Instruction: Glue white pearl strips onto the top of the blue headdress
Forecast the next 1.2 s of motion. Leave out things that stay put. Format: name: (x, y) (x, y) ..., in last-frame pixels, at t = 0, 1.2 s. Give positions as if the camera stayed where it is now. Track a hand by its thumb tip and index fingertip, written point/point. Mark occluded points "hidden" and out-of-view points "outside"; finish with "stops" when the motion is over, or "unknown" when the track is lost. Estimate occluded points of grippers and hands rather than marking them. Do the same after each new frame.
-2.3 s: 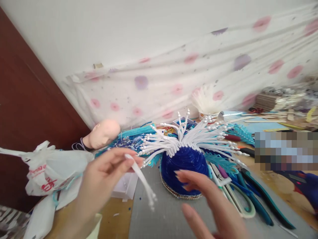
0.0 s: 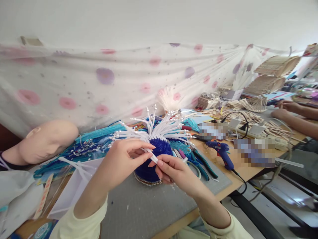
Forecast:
left hand: (151, 152)/(154, 151) (153, 156)/(156, 158)

